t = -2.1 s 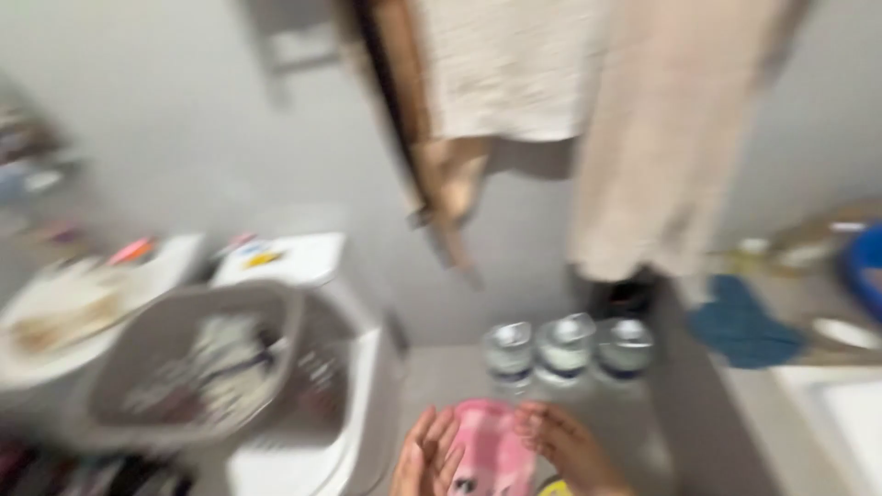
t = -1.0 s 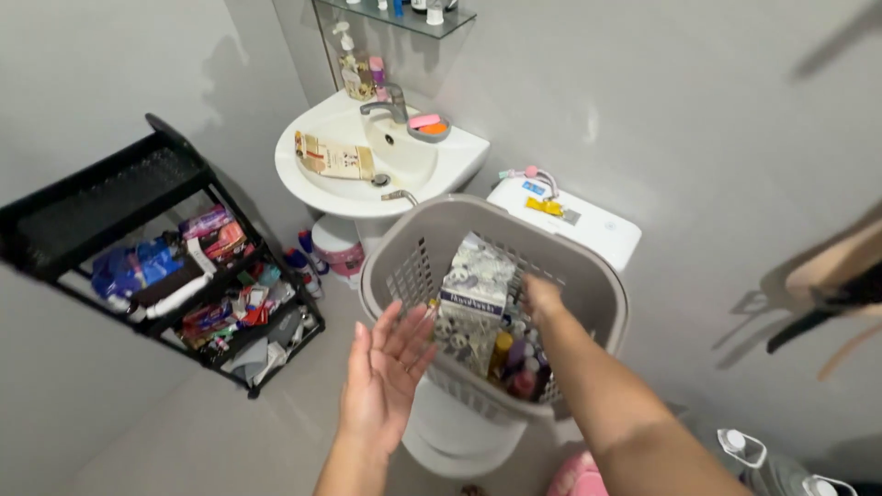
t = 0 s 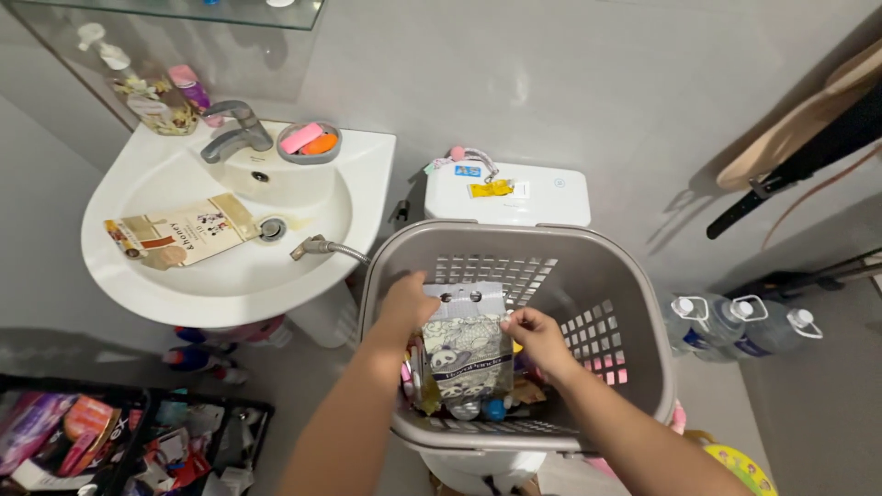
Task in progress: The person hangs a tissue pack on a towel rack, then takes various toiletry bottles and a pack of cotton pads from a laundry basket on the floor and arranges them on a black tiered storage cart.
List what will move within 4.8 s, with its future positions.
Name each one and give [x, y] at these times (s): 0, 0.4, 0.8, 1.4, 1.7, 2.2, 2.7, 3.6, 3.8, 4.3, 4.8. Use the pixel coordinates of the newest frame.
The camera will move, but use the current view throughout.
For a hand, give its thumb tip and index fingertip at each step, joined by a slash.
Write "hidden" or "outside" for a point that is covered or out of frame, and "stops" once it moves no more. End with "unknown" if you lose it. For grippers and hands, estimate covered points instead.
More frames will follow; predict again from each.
panda-print tissue pack: [466, 350] [502, 334] [635, 285] outside outside outside outside [748, 121] stops
left hand: [435, 297]/[426, 272] [481, 251]/[484, 249] [705, 103]/[698, 111] outside outside outside outside [524, 241]/[526, 225] [428, 406]/[426, 373] [350, 474]/[356, 445] [349, 423]/[352, 401]
right hand: [502, 321]/[505, 324] [547, 309]/[549, 312] [740, 233]/[738, 231] outside outside outside outside [739, 243]/[735, 231] [571, 330]/[561, 324] [471, 329]/[468, 317] [454, 321]/[438, 312]

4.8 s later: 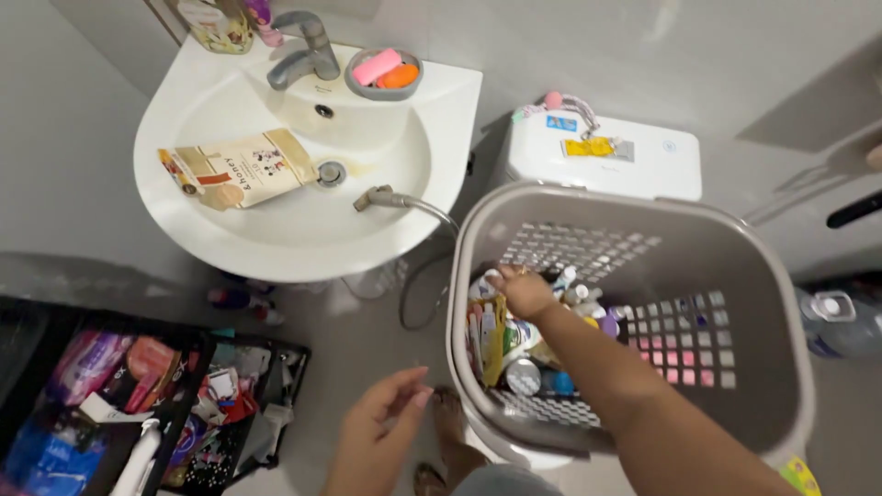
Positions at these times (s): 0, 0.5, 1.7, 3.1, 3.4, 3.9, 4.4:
white pump bottle: [484, 287] [492, 277] [431, 248] outside outside hidden hidden
light blue spouted refill pouch: [562, 282] [562, 282] [562, 282] [562, 282] [562, 282] [562, 282] [537, 299]
left hand: [422, 399]/[421, 374] [514, 305]/[515, 284] [457, 274]/[438, 228] outside outside [51, 369]/outside [398, 351]/[400, 298]
right hand: [509, 286]/[490, 275] [507, 283]/[498, 275] [595, 278]/[602, 269] [260, 326]/[240, 316] [368, 277]/[351, 268] [516, 241]/[510, 235] [544, 304]/[539, 279]

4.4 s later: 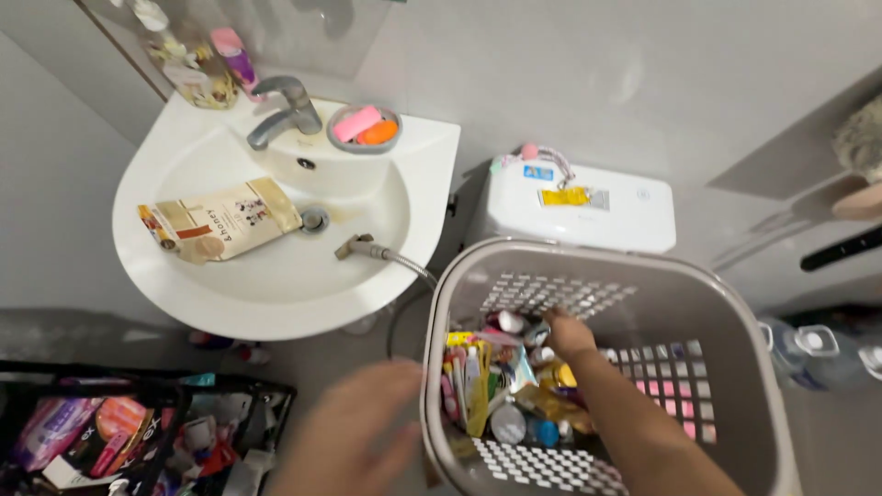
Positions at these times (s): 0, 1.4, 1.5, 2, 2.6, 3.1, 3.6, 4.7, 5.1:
light blue spouted refill pouch: [539, 332] [484, 303] [477, 300] [456, 306] [354, 382] outside outside outside outside
pink cotton pad pack: [504, 328] hidden hidden [500, 328] [528, 305] outside outside outside outside
left hand: [414, 429]/[416, 373] [483, 305]/[494, 287] [474, 295]/[476, 281] [446, 305]/[449, 282] [316, 402]/[321, 368] outside outside outside outside
right hand: [547, 342]/[542, 315] [511, 323]/[512, 284] [566, 276]/[570, 251] [502, 346]/[505, 322] [571, 291]/[558, 280] outside outside outside outside

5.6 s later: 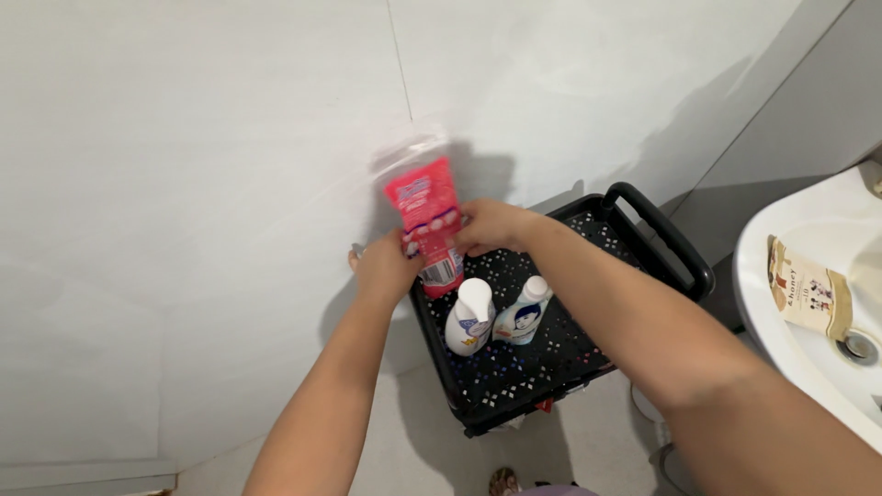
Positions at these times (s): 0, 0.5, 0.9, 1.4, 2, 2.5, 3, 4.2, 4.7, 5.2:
light blue spouted refill pouch: [522, 316] [522, 316] [522, 316] [522, 316] [522, 316] [522, 316] [522, 316] [509, 302] [543, 318] [543, 318]
pink cotton pad pack: [427, 223] [419, 216] [444, 196] [466, 212] [452, 256] [448, 280] [447, 283] [442, 269] stops
left hand: [422, 258]/[407, 244] [413, 257]/[401, 256] [434, 238]/[434, 227] [440, 197]/[442, 177] [446, 249]/[435, 230] [442, 276]/[443, 247] [432, 269]/[434, 265] [414, 280]/[421, 218] [590, 230]/[613, 142] outside
right hand: [453, 242]/[447, 232] [500, 264]/[490, 257] [462, 199]/[468, 197] [494, 224]/[468, 200] [468, 267]/[456, 256] [461, 273]/[463, 268] [569, 272]/[539, 247] [513, 287]/[496, 268] [581, 316]/[581, 254] outside

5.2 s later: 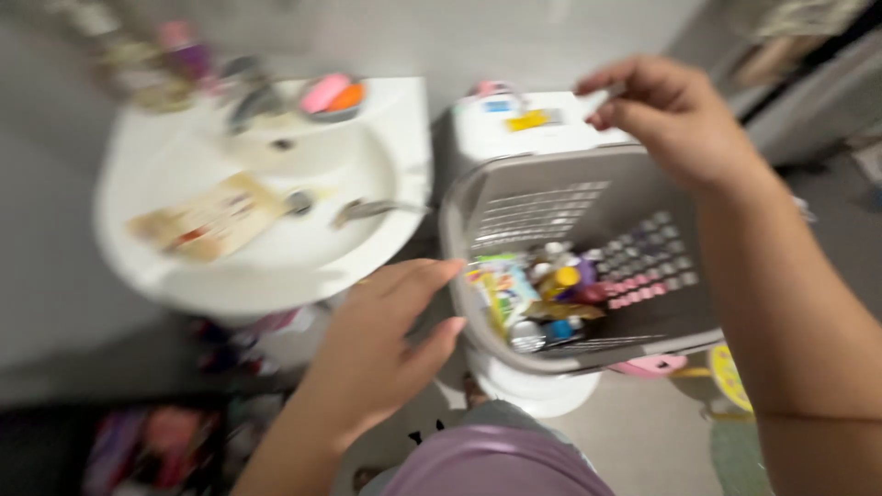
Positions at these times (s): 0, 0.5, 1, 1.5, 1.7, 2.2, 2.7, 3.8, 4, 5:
yellow bottle: [560, 281] [560, 281] [578, 281] [597, 280] [601, 264] [363, 271] outside outside outside outside
purple bottle: [586, 274] [586, 274] [599, 271] [612, 267] [633, 256] [563, 170] [199, 275] outside outside outside
left hand: [459, 326]/[457, 265] [585, 262]/[591, 243] [579, 283]/[586, 274] [585, 284]/[592, 274] [591, 275]/[596, 253] [374, 291]/[312, 251] outside outside outside outside
right hand: [606, 112]/[588, 89] [608, 271]/[604, 255] [600, 279]/[597, 263] [607, 275]/[608, 268] [643, 267]/[634, 247] [603, 153]/[568, 110] [205, 208]/[136, 162] outside outside outside

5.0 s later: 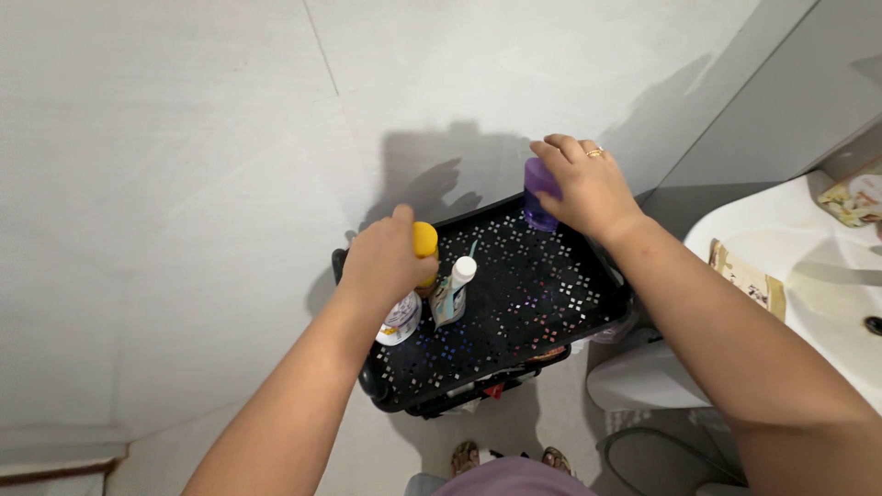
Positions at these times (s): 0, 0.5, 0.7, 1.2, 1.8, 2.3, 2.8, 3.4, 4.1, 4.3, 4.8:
purple bottle: [540, 194] [541, 205] [530, 199] [527, 193] [528, 199] [529, 203] [513, 225] [503, 237] [749, 321] hidden hidden
left hand: [428, 261]/[407, 231] [426, 263]/[414, 240] [427, 265]/[417, 239] [429, 262]/[430, 225] [426, 277]/[427, 219] [422, 290]/[417, 206] [432, 291]/[420, 213] [446, 300]/[434, 228] [800, 476]/[879, 424] outside outside
right hand: [540, 194]/[535, 146] [536, 198]/[549, 159] [535, 202]/[537, 173] [533, 190]/[531, 151] [531, 197]/[532, 164] [529, 208]/[531, 160] [510, 221]/[520, 191] [501, 241]/[504, 193] outside outside outside

